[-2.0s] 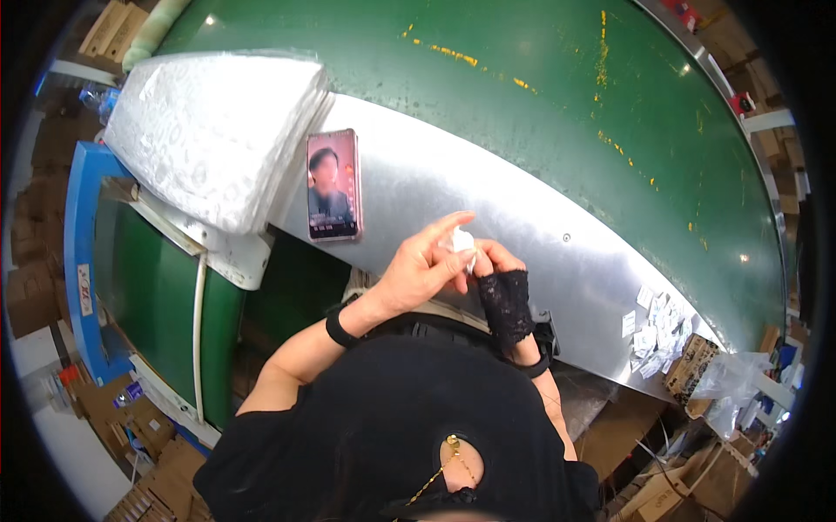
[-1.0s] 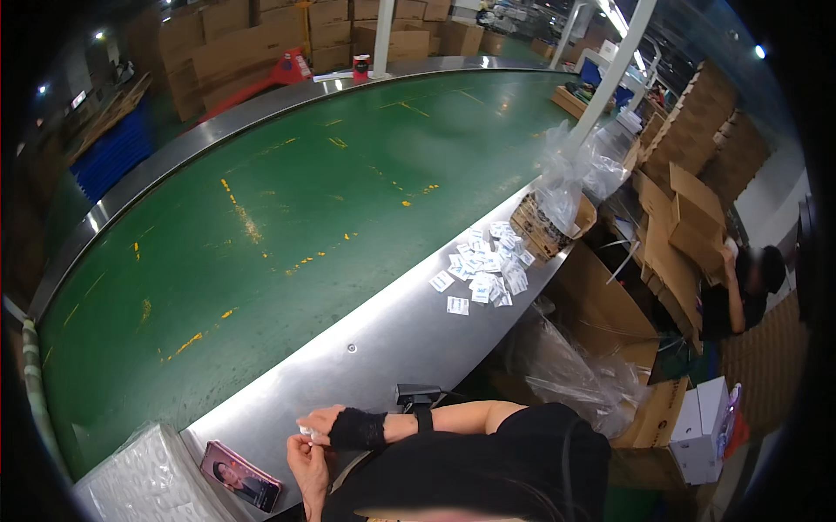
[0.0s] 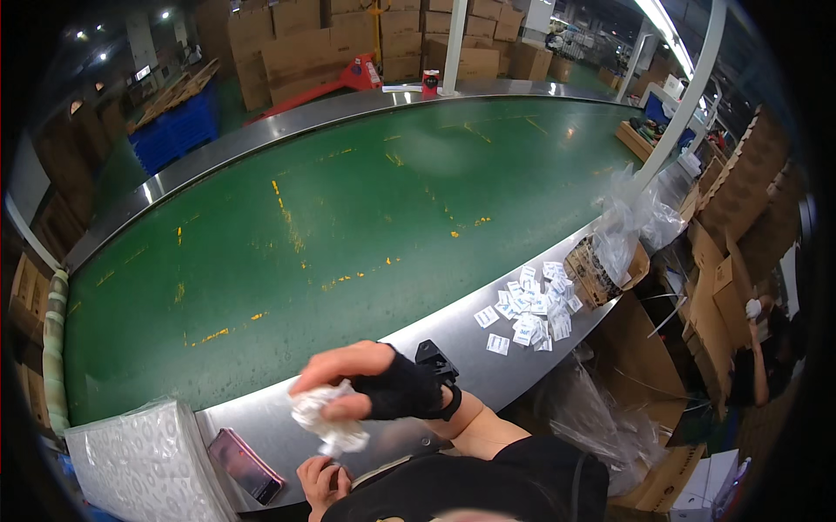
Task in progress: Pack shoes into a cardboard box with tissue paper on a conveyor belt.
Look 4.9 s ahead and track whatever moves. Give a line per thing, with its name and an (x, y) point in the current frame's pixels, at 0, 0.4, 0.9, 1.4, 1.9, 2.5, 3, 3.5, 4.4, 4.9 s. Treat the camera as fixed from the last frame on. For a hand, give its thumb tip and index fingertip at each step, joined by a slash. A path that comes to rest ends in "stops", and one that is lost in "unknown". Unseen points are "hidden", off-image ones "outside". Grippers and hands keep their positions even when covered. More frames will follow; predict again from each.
crumpled white tissue: (329, 418) (382, 417) (374, 326) (364, 298) (384, 302) (339, 323) (341, 364) (391, 418) (478, 410) (438, 413)
right hand: (325, 417)/(294, 392) (392, 420)/(376, 400) (387, 332)/(372, 290) (381, 310)/(358, 284) (368, 301)/(357, 275) (332, 348)/(307, 292) (328, 386)/(321, 359) (390, 434)/(327, 414) (470, 420)/(417, 438) (439, 426)/(424, 403)

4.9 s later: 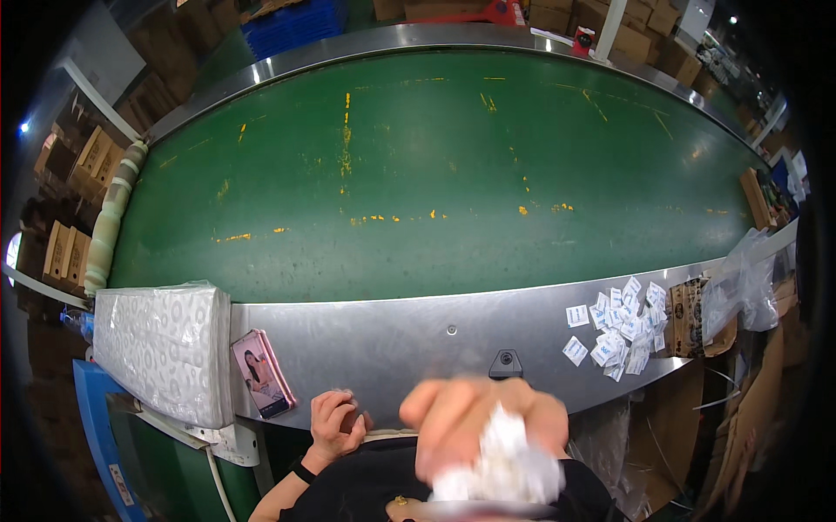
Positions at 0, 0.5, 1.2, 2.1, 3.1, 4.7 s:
right hand: (495, 479)/(493, 451) (421, 504)/(374, 480) (412, 500)/(381, 487) (399, 511)/(379, 506) outside/(390, 508) (400, 483)/(384, 480)

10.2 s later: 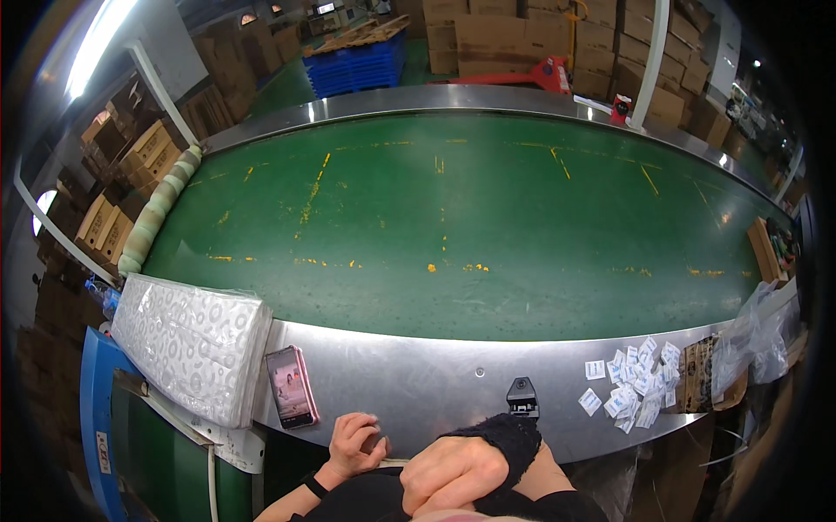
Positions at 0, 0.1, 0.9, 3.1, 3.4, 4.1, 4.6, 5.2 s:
crumpled white tissue: hidden hidden hidden (481, 478) (478, 489) (485, 496) (516, 490) (509, 494)
right hand: (441, 521)/(429, 513) (437, 521)/(430, 515) (446, 511)/(415, 513) (463, 516)/(433, 468) (474, 519)/(449, 475) (489, 518)/(470, 484) outside outside

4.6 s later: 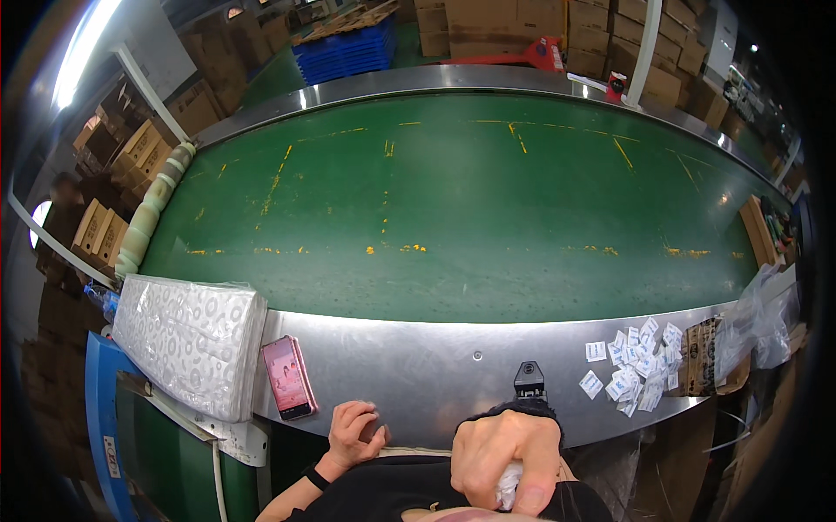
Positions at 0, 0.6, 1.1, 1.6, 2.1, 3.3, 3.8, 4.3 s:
right hand: outside outside outside/(518, 517) outside/(518, 520) outside/(521, 515) outside stops

